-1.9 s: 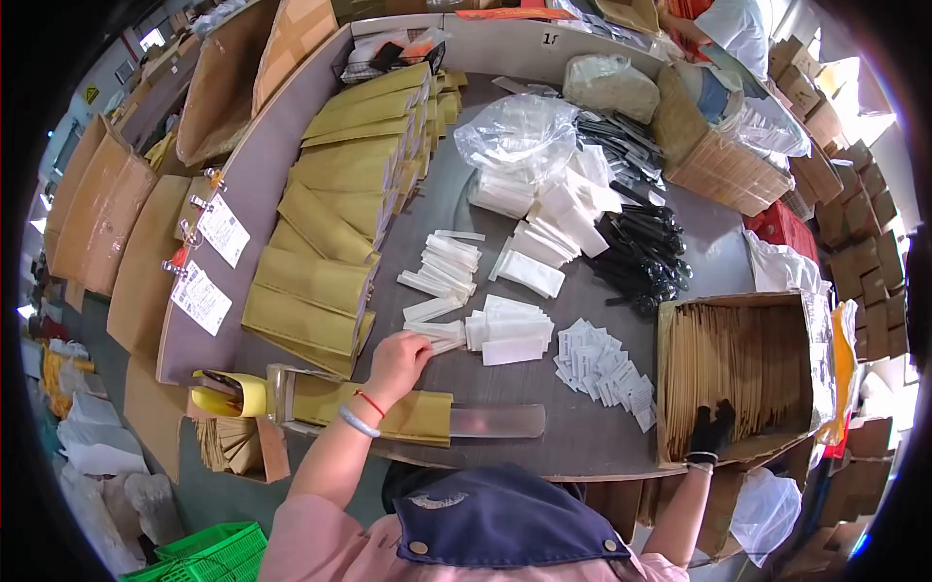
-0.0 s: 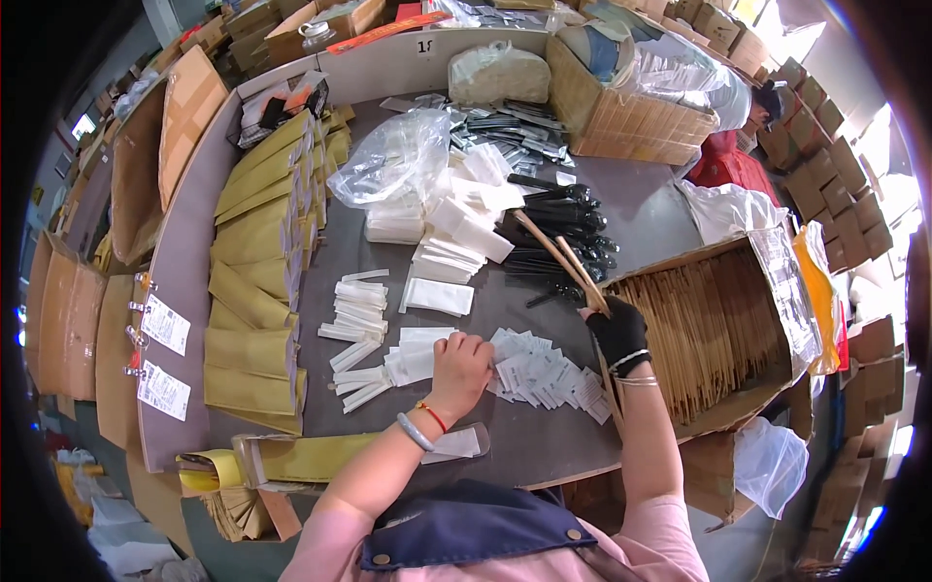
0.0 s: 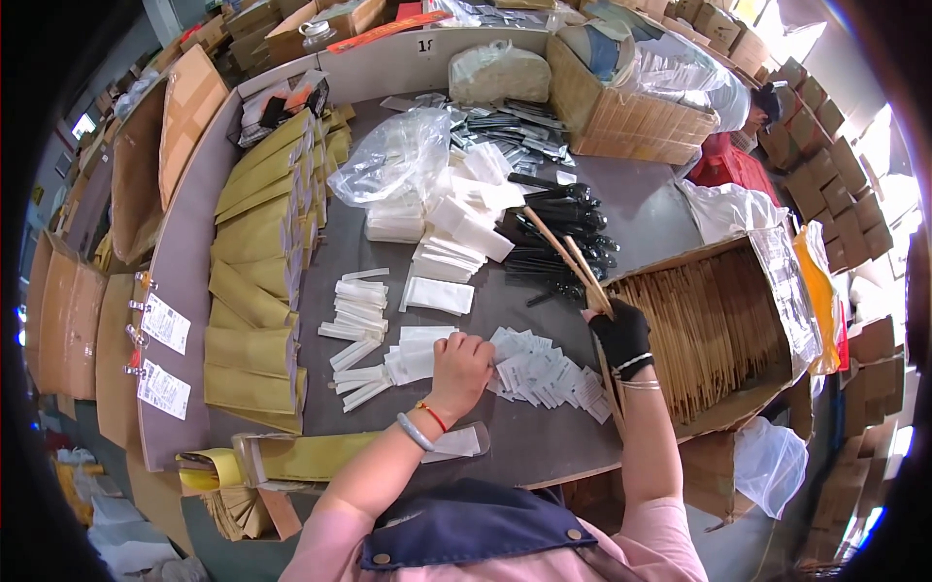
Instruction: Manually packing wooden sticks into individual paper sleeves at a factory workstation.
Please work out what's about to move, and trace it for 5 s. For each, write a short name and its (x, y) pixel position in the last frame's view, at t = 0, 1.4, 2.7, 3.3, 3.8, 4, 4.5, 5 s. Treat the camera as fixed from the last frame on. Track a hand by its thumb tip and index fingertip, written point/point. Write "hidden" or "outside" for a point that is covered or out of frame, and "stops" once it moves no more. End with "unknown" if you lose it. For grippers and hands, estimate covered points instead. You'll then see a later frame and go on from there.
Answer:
clear plastic loading scoop: (463, 442) (463, 442) (476, 427) (473, 437) (455, 438) (464, 437) stops
kraft paper sleeve: (320, 457) (321, 458) (322, 440) (247, 380) (247, 380) (247, 380) (247, 380) hidden
pair of wooden chopsticks: (569, 262) (460, 432) hidden hidden hidden hidden hidden hidden
folded white napkin: hidden hidden hidden hidden hidden (445, 363) (448, 362) (459, 439)
small white printed sachet: (498, 354) (433, 448) hidden hidden hidden hidden hidden hidden
left hand: (491, 370)/(493, 351) (406, 474)/(394, 434) (412, 446)/(418, 440) (407, 450)/(364, 413) (381, 410)/(366, 391) (365, 392)/(362, 392) (425, 374)/(424, 365) (432, 455)/(437, 432)
right hand: (586, 315)/(596, 313) (523, 430)/(505, 419) (493, 452)/(490, 412) (500, 459)/(501, 425) (477, 436)/(478, 401) (644, 379)/(656, 365) (668, 379)/(676, 370) (640, 328)/(649, 311)

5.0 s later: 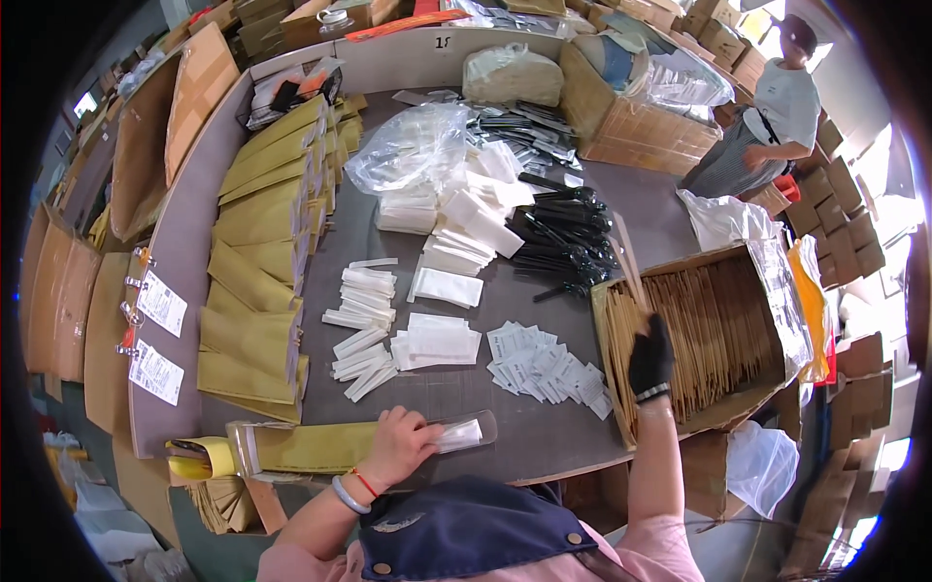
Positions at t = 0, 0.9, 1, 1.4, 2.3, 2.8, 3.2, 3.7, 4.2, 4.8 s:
clear plastic loading scoop: (466, 432) (466, 432) (466, 432) (466, 432) (466, 432) (466, 432) (466, 432) (470, 426) (484, 408) (432, 441)
kraft paper sleeve: (320, 447) (320, 447) (320, 447) (320, 447) (320, 447) (320, 447) (329, 451) (361, 446) (244, 363) (244, 366)
pair of wooden chopsticks: (631, 269) (616, 333) (599, 329) (600, 313) (545, 347) (487, 410) (447, 440) hidden hidden hidden
wrapped black plastic spoon: (559, 291) (576, 324) (568, 323) (539, 315) (489, 401) (451, 431) (444, 429) hidden hidden hidden
small white printed sachet: hidden (502, 363) (495, 363) (494, 361) (442, 434) (433, 441) hidden hidden hidden hidden
left hand: (432, 450)/(438, 426) (488, 379)/(491, 354) (485, 379)/(485, 357) (486, 372)/(481, 363) (429, 435)/(429, 423) (416, 472)/(415, 445) (419, 468)/(409, 425) (437, 457)/(449, 425) (322, 398)/(324, 376) (406, 443)/(364, 402)
right hand: (639, 329)/(647, 313) (583, 369)/(583, 372) (573, 370)/(574, 371) (571, 363)/(568, 370) (545, 401)/(537, 404) (516, 424)/(513, 410) (488, 437)/(470, 425) (461, 454)/(466, 428) (514, 442)/(525, 405) (437, 466)/(435, 428)

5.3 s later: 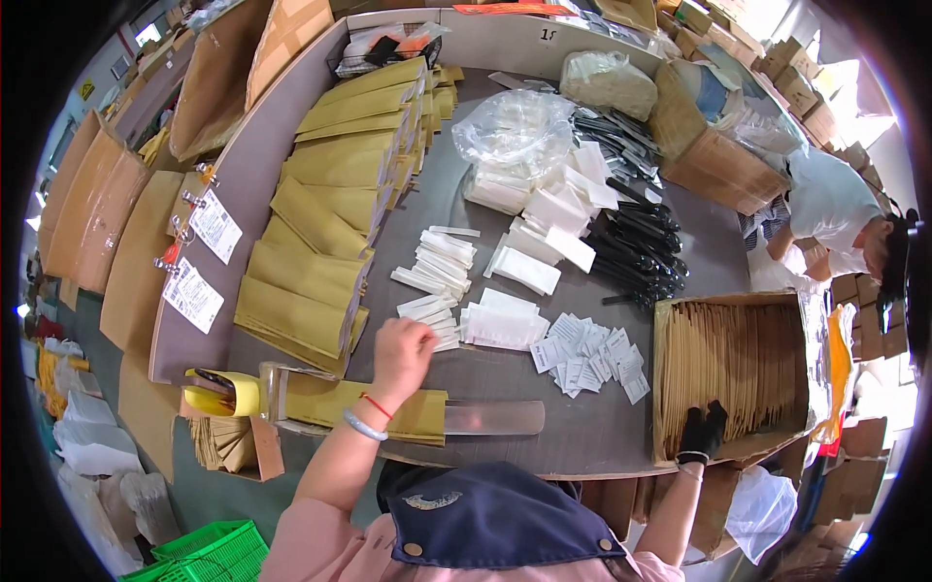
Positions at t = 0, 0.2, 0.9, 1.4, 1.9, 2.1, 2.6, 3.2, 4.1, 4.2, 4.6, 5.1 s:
clear plastic loading scoop: (494, 419) (494, 419) (494, 419) (494, 419) (494, 419) (494, 419) (494, 419) (494, 419) (522, 395) (514, 406) (484, 429) (495, 420)
kraft paper sleeve: (358, 407) (358, 407) (358, 407) (358, 407) (358, 407) (358, 407) (358, 407) (380, 413) (297, 284) stops
pair of wooden chopsticks: hidden hidden (708, 274) (617, 239) (603, 269) (605, 255) (465, 393) (478, 418) hidden hidden hidden hidden
wrapped black plastic spoon: hidden hidden hidden hidden hidden (606, 283) (480, 412) hidden hidden hidden hidden hidden
folded white napkin: (501, 335) (497, 333) (487, 419) (490, 425) (490, 425) (490, 425) (490, 425) hidden hidden hidden hidden hidden
small white printed sachet: hidden hidden (535, 355) (541, 356) (514, 400) (497, 419) (487, 424) hidden hidden hidden hidden hidden
left hand: (434, 343)/(429, 340) (472, 334)/(470, 318) (473, 426)/(475, 406) (533, 375)/(535, 349) (508, 402)/(510, 388) (470, 427)/(479, 411) (458, 458)/(471, 430) (461, 448)/(467, 402) (398, 369)/(394, 348) (429, 400)/(410, 363) (445, 418)/(412, 370) (420, 352)/(419, 348)
right hand: (691, 405)/(705, 397) (693, 410)/(702, 407) (693, 335)/(696, 331) (642, 274)/(640, 267) (631, 291)/(629, 285) (634, 292)/(634, 289) (516, 417)/(517, 409) (513, 434)/(493, 414) (556, 432)/(574, 396) (552, 438)/(568, 401) (504, 450)/(513, 412) (685, 398)/(696, 390)

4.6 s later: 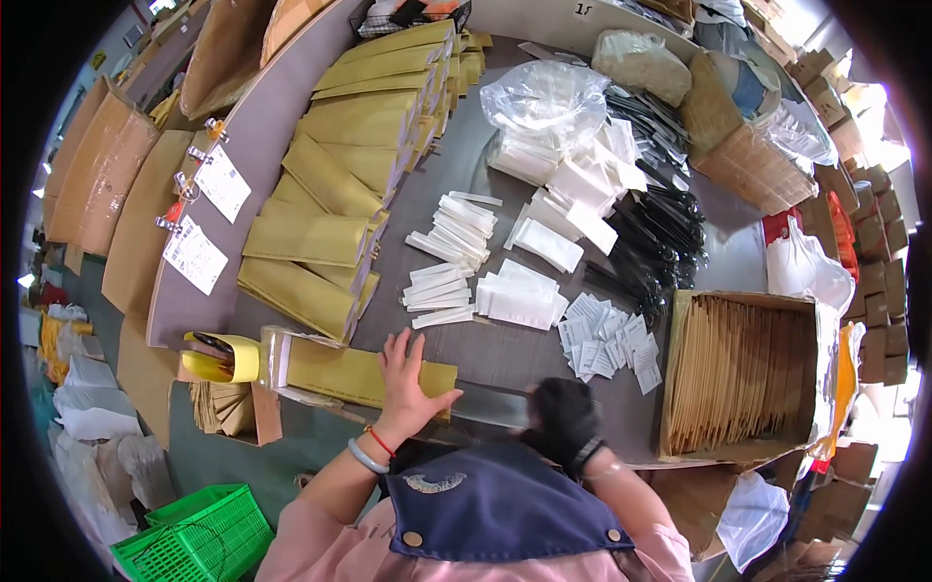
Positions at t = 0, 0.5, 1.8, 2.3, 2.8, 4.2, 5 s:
clear plastic loading scoop: (492, 406) (503, 398) (503, 398) (503, 398) (503, 398) (552, 389) (515, 401)
kraft paper sleeve: (367, 378) (367, 378) (367, 378) (367, 378) (367, 378) (410, 381) (308, 242)
pair of wooden chopsticks: hidden hidden (640, 260) (690, 311) (596, 349) hidden hidden
wrapped black plastic spoon: hidden hidden hidden (651, 311) (555, 368) hidden hidden
folded white napkin: hidden (515, 313) (510, 395) (516, 399) (516, 399) hidden hidden
small white printed sachet: hidden hidden (567, 331) (570, 331) (519, 395) hidden hidden
left hand: (454, 393)/(423, 340) (433, 321)/(432, 317) (500, 395)/(499, 380) (559, 334)/(554, 321) (488, 401)/(498, 385) (486, 411)/(508, 379) (453, 393)/(418, 341)
right hand: (511, 431)/(525, 391) (696, 395)/(708, 389) (646, 312)/(661, 312) (663, 363)/(686, 359) (591, 401)/(607, 387) (501, 415)/(514, 383) (557, 433)/(578, 398)

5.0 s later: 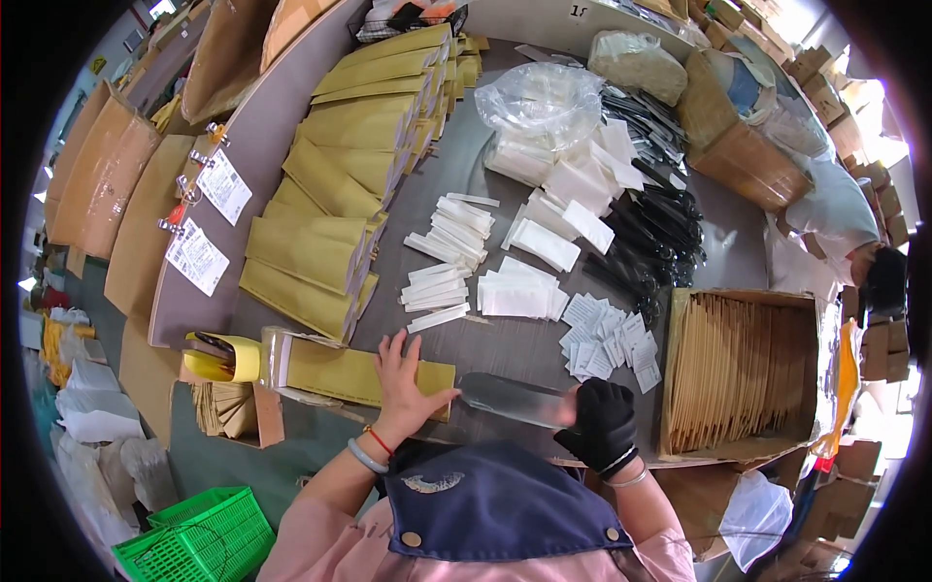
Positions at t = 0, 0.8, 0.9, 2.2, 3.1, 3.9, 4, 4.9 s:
clear plastic loading scoop: (514, 400) (508, 397) (508, 397) (508, 397) (508, 397) (508, 397) (508, 397) (522, 383)
kraft paper sleeve: (367, 378) (367, 378) (367, 378) (367, 378) (367, 378) (397, 381) (402, 380) (305, 246)
pair of wooden chopsticks: hidden hidden hidden (628, 262) (615, 309) (497, 404) (513, 405) hidden
wrapped black plastic spoon: hidden hidden hidden hidden (618, 289) (500, 388) (506, 390) hidden
folded white napkin: (514, 303) (515, 300) (516, 301) (512, 400) (512, 400) hidden hidden hidden
small white printed sachet: hidden hidden hidden (574, 318) (506, 397) hidden hidden hidden
left hand: (453, 393)/(417, 340) (475, 313)/(474, 303) (484, 311)/(483, 299) (559, 331)/(573, 305) (478, 421)/(489, 399) (474, 421)/(484, 373) (482, 419)/(496, 374) (431, 368)/(409, 318)
right hand: (557, 432)/(577, 397) (705, 407)/(718, 402) (703, 406)/(716, 402) (640, 306)/(653, 298) (610, 368)/(628, 351) (524, 408)/(517, 396) (528, 409)/(528, 395) (562, 421)/(586, 385)

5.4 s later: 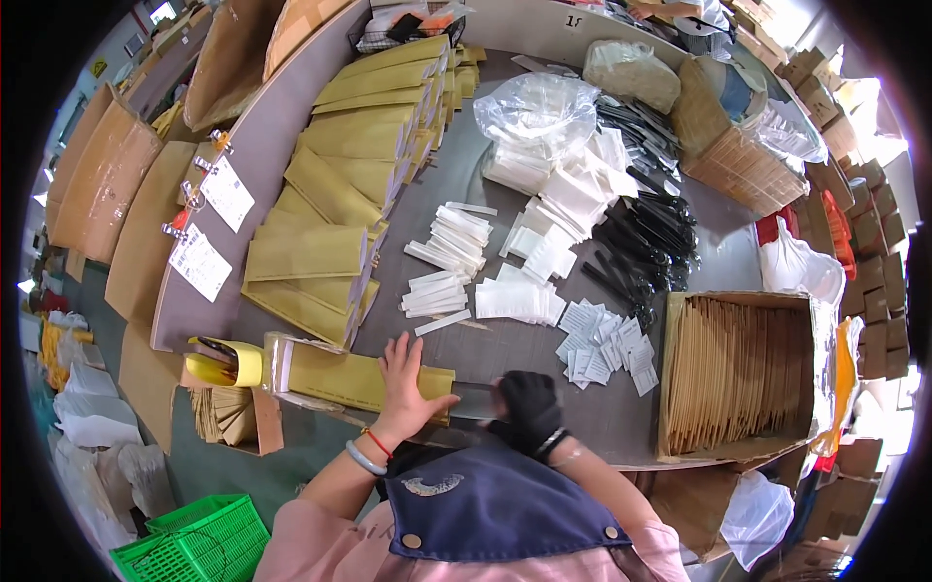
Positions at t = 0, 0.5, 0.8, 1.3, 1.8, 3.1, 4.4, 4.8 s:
clear plastic loading scoop: (475, 402) (499, 400) (499, 400) (499, 400) (499, 400) (499, 400) (514, 399) (465, 400)
kraft paper sleeve: (367, 380) (367, 380) (367, 380) (367, 380) (367, 380) (370, 385) (306, 252) (306, 252)
pair of wooden chopsticks: hidden hidden hidden (753, 341) (625, 265) (497, 406) hidden hidden
wrapped black plastic spoon: hidden hidden hidden hidden (618, 285) (499, 392) hidden hidden
folded white napkin: hidden (510, 305) (508, 305) (498, 400) (486, 405) (486, 405) hidden hidden
small white printed sachet: hidden hidden hidden (571, 322) (579, 322) (476, 400) hidden hidden
paper-wrapped toothpick: (443, 323) (461, 315) hidden hidden hidden hidden hidden hidden
left hand: (452, 392)/(423, 344) (454, 320)/(453, 318) (487, 316)/(486, 302) (492, 403)/(502, 383) (556, 335)/(570, 311) (453, 424)/(455, 379) (452, 395)/(420, 347) (446, 374)/(427, 326)
right hand: (494, 426)/(504, 387) (694, 390)/(709, 384) (701, 398)/(711, 392) (720, 389)/(727, 383) (632, 316)/(648, 307) (543, 416)/(534, 396) (547, 428)/(565, 390) (475, 418)/(484, 376)

